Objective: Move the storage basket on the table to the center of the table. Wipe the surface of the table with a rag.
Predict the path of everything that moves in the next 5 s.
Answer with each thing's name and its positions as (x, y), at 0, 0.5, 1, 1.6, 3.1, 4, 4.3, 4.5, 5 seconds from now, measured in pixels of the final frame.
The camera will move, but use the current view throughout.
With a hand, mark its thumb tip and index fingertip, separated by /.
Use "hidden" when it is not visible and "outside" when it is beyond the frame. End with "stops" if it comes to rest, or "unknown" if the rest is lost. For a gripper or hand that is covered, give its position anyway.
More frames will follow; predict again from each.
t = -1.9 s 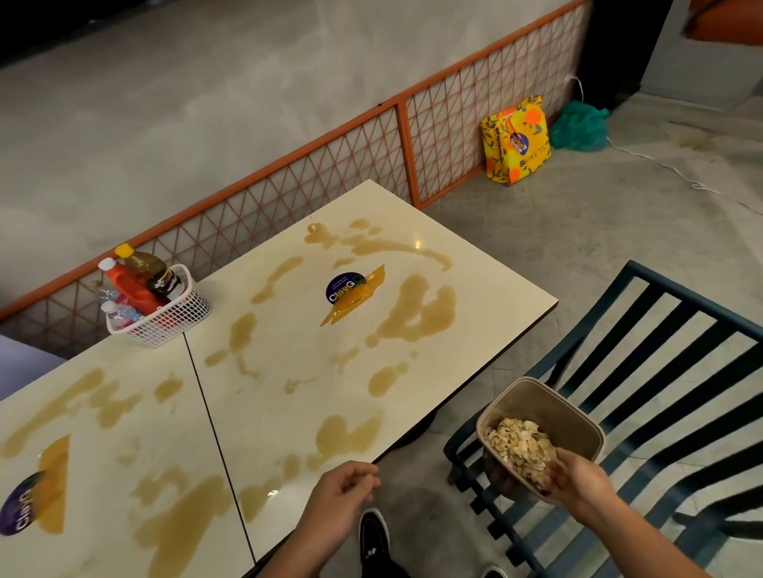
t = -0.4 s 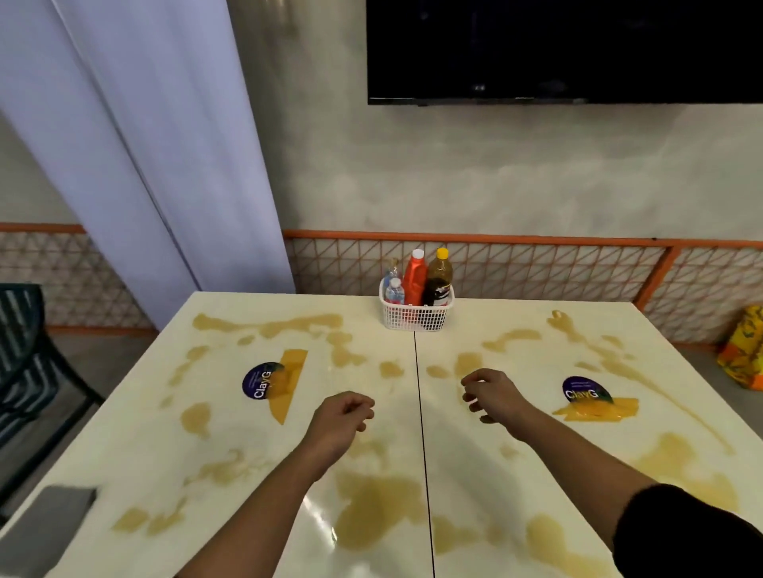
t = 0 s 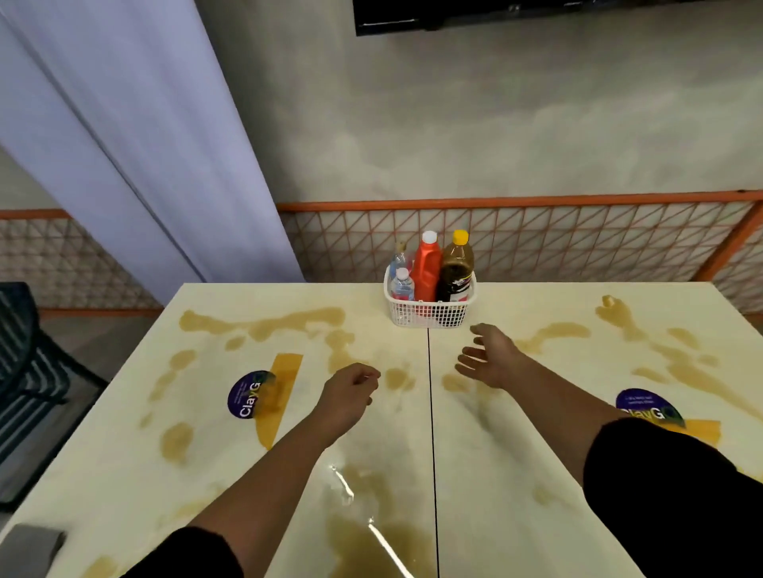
white plastic basket with bottles: (429, 298) (428, 299) (468, 305) stops
gray folded rag: (29, 553) (29, 553) (29, 553) (29, 553) (29, 553) (29, 553) outside (49, 562) outside
left hand: (374, 378)/(382, 376) (393, 315)/(384, 306) (440, 319)/(428, 307) (454, 336)/(452, 330) outside outside (10, 558)/(53, 507) (23, 554)/(53, 518) outside
right hand: (467, 329)/(467, 340) (452, 303)/(457, 306) (512, 285)/(508, 281) (507, 311)/(502, 315) outside (88, 504)/(83, 507) (81, 490)/(77, 493) (61, 492)/(60, 492) outside

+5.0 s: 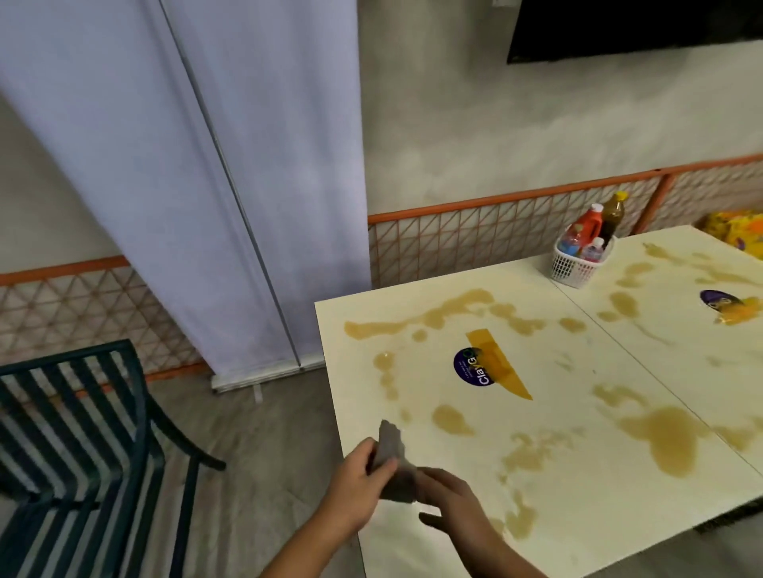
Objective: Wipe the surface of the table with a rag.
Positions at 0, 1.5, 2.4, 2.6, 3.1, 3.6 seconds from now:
gray folded rag: (393, 467) (355, 322) (353, 299) (356, 296) (404, 420) (375, 324)
left hand: (402, 463)/(394, 469) (319, 353)/(326, 369) (333, 363)/(331, 373) (324, 350)/(319, 362) (321, 353)/(328, 371) (321, 355)/(326, 376)
right hand: (410, 476)/(403, 475) (344, 331)/(349, 316) (343, 304)/(346, 294) (344, 302)/(348, 291) (388, 425)/(388, 412) (359, 341)/(364, 326)

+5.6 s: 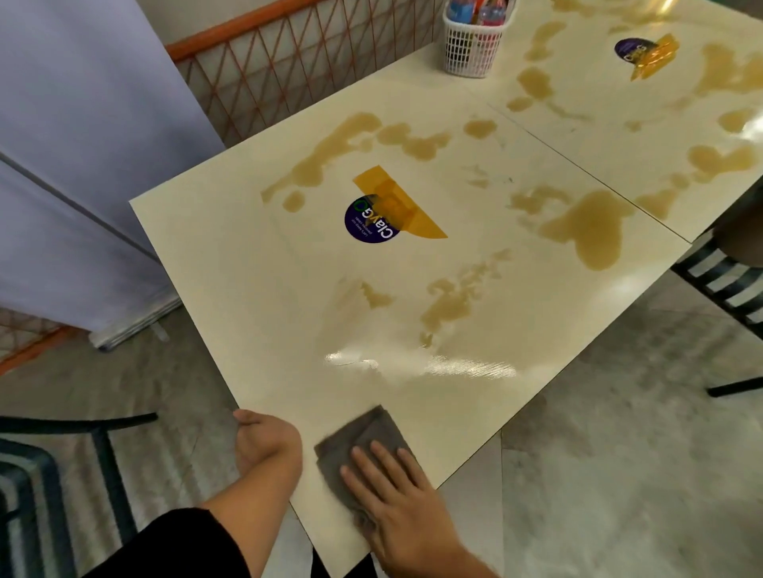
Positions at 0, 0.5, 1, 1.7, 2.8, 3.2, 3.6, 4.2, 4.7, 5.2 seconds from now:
gray folded rag: (365, 455) (503, 337) (499, 317) (452, 372) (390, 336) (369, 323) (519, 248) (368, 300) (315, 315) (266, 160)
right hand: (371, 516)/(354, 464) (470, 372)/(482, 336) (488, 343)/(489, 306) (446, 415)/(439, 375) unknown

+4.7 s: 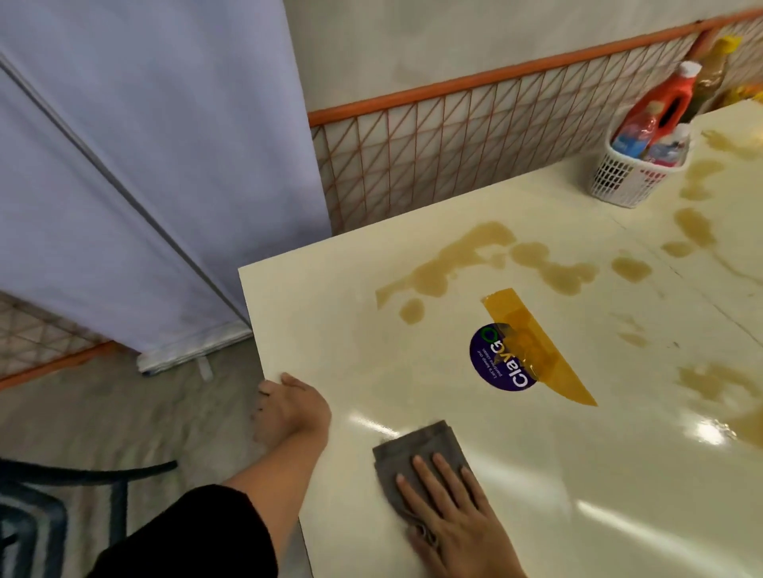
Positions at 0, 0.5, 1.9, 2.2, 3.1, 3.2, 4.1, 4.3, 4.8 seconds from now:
gray folded rag: (422, 470) (388, 257) (374, 340) (471, 228) (599, 474) (630, 476) outside outside (737, 560)
left hand: (287, 377)/(276, 393) (288, 371)/(280, 384) (277, 375)/(268, 385) (276, 376)/(269, 385) (279, 377)/(269, 384) (282, 394)/(280, 393) outside/(508, 565) outside/(540, 566) outside/(536, 570)
right hand: (413, 531)/(405, 480) (372, 274)/(373, 252) (370, 354)/(369, 331) (454, 235)/(465, 219) (586, 514)/(586, 473) (603, 504)/(610, 466) outside/(736, 536) outside outside/(718, 565)

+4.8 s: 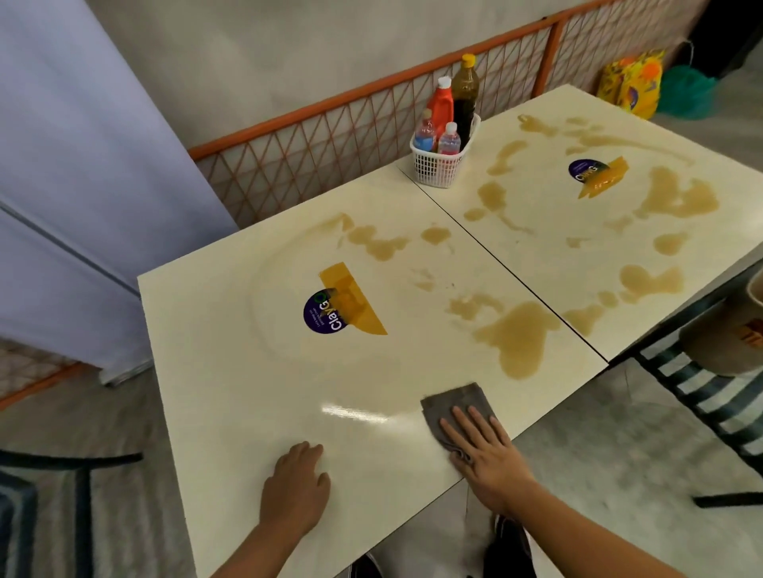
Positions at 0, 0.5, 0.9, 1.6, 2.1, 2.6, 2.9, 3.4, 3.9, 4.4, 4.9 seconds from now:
gray folded rag: (459, 417) (537, 374) (549, 363) (519, 388) (503, 278) (492, 408) (543, 354) (496, 395) (518, 337) (480, 412) (431, 278)
left hand: (322, 468)/(318, 439) (434, 446)/(391, 411) (477, 447)/(404, 398) (476, 444)/(405, 396) (473, 443)/(406, 395) (468, 450)/(405, 398) (469, 449)/(407, 397) (469, 448)/(407, 397) (469, 448)/(408, 397) (468, 446)/(408, 397) (429, 398)/(405, 387)
right hand: (457, 455)/(452, 424) (527, 408)/(517, 386) (559, 394)/(541, 368) (537, 426)/(512, 400) (493, 295)/(486, 278) (511, 452)/(486, 424) (550, 378)/(529, 355) (512, 436)/(489, 409) (508, 368)/(493, 349) (503, 450)/(475, 423) (429, 295)/(419, 276)

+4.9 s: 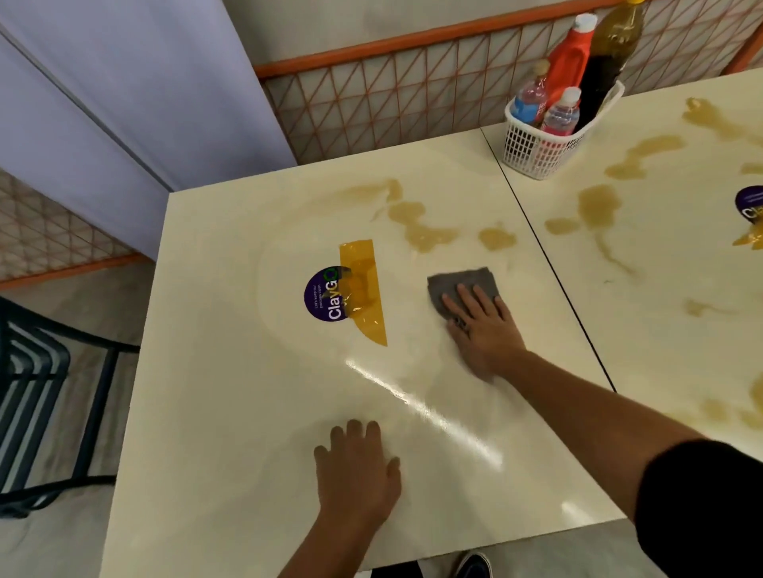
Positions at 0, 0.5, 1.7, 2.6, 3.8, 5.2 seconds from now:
gray folded rag: (464, 296) (438, 354) (483, 307) (434, 294) (415, 240) (372, 154)
left hand: (395, 449)/(375, 420) (378, 307)/(366, 292) (378, 281)/(362, 260) stops
right hand: (453, 316)/(451, 287) (422, 390)/(422, 356) (461, 334)/(469, 305) (415, 324)/(420, 297) (399, 258)/(400, 241) (352, 161)/(355, 148)

